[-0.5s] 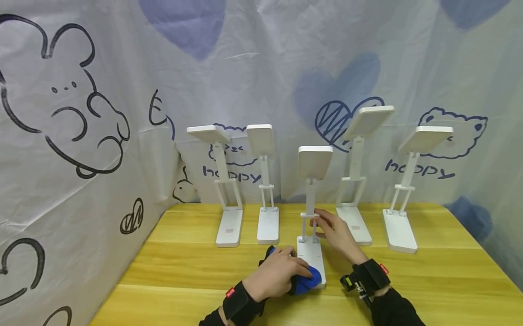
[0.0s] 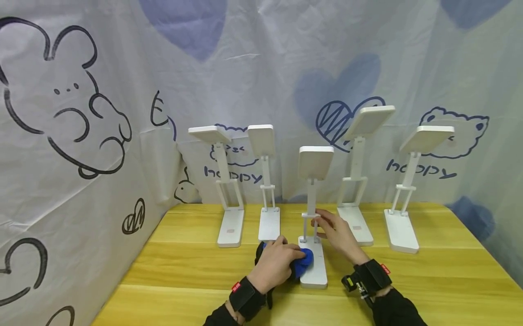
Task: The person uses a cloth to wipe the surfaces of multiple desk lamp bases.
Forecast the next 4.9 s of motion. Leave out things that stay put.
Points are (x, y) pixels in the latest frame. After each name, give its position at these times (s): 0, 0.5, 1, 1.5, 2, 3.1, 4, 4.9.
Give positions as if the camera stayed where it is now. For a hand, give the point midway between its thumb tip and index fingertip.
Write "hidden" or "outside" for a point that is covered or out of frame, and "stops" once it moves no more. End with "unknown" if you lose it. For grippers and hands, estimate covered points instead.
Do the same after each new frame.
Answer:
blue and black cloth: (302, 262) (313, 252) (322, 266) (308, 283) (287, 278) (270, 266) stops
slim white folding desk lamp: (311, 205) (312, 205) (311, 205) (311, 204) (311, 205) (311, 205) (310, 200) (311, 183)
left hand: (295, 254) (308, 247) (316, 259) (302, 272) (282, 264) (267, 255) stops
right hand: (310, 211) (310, 211) (310, 212) (310, 212) (309, 211) (302, 259) (299, 259) (300, 238)

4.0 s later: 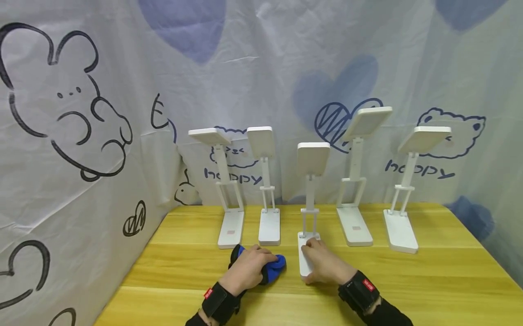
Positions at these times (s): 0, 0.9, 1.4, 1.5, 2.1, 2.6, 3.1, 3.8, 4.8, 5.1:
slim white folding desk lamp: (310, 201) (310, 184) (309, 179) stops
large white folding desk lamp: (355, 175) (355, 175) (355, 175) (355, 175) (355, 175) (355, 175) (355, 175) (357, 178) (357, 191) (355, 195)
right hand: (299, 259) (300, 239) (300, 233) (299, 232) (310, 207) (352, 177) (353, 175) (355, 181) (353, 194) (350, 198)

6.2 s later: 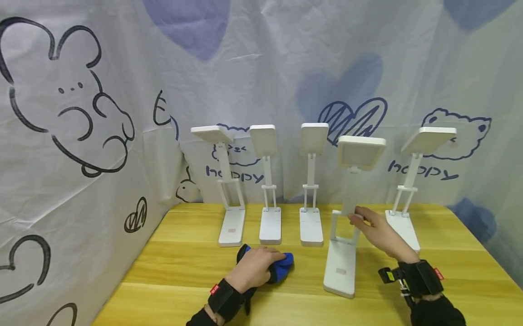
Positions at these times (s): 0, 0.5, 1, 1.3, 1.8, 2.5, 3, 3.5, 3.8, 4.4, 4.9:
blue and black cloth: (279, 267) (308, 259) (325, 257) (329, 255) (340, 252) (352, 272) (341, 287) (329, 276) (332, 263) (341, 250) (349, 261)
left hand: (276, 255) (300, 247) (317, 246) (321, 245) (332, 247) (346, 263) (333, 276) (322, 265) (324, 257) (331, 249) (342, 255)

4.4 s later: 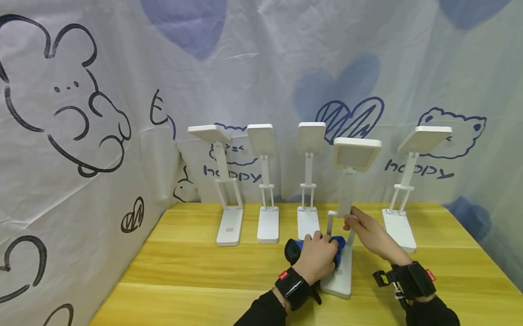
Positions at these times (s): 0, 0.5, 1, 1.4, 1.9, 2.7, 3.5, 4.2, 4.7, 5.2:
blue and black cloth: (338, 249) (347, 259) (344, 277) (339, 283) (327, 277) (331, 252) (344, 252) (348, 273) (339, 284) (328, 272)
left hand: (328, 248) (340, 254) (337, 268) (332, 272) (320, 266) (322, 249) (336, 252) (341, 266) (333, 274) (322, 262)

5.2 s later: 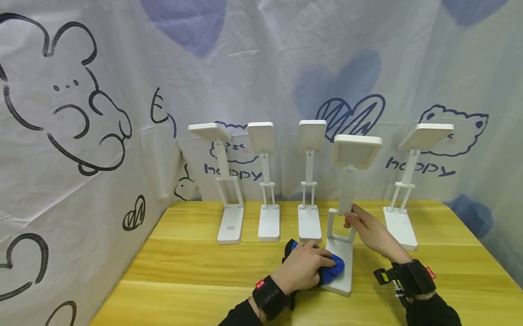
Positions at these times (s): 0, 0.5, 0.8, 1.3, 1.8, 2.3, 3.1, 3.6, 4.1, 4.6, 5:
blue and black cloth: (329, 270) (336, 256) (343, 251) (349, 260) (344, 279) (331, 281) (334, 255) (342, 247) (349, 262) (340, 281) (327, 281)
left hand: (323, 260) (330, 250) (334, 249) (342, 255) (338, 268) (327, 270) (325, 252) (333, 247) (341, 257) (334, 268) (321, 269)

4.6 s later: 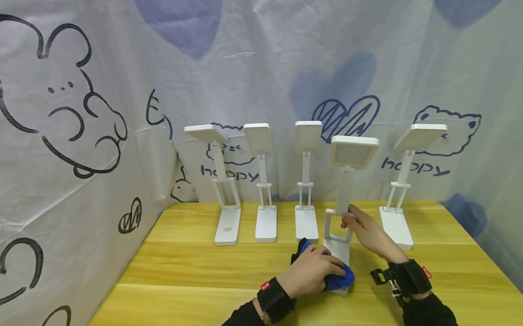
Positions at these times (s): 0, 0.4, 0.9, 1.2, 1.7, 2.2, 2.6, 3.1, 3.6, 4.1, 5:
blue and black cloth: (337, 281) (324, 281) (309, 275) (299, 269) (284, 262) stops
large white folding desk lamp: (342, 206) (342, 205) (341, 205) (342, 206) (342, 205) (342, 205) (342, 205) (341, 206) (344, 201) (347, 191) (351, 177)
left hand: (331, 268) (318, 269) (303, 262) (293, 256) (281, 250) (278, 248) (279, 249) stops
right hand: (337, 216) (337, 215) (335, 211) (337, 210) (343, 242) (331, 255) (314, 268) (314, 277) (321, 272) (326, 261) (332, 242)

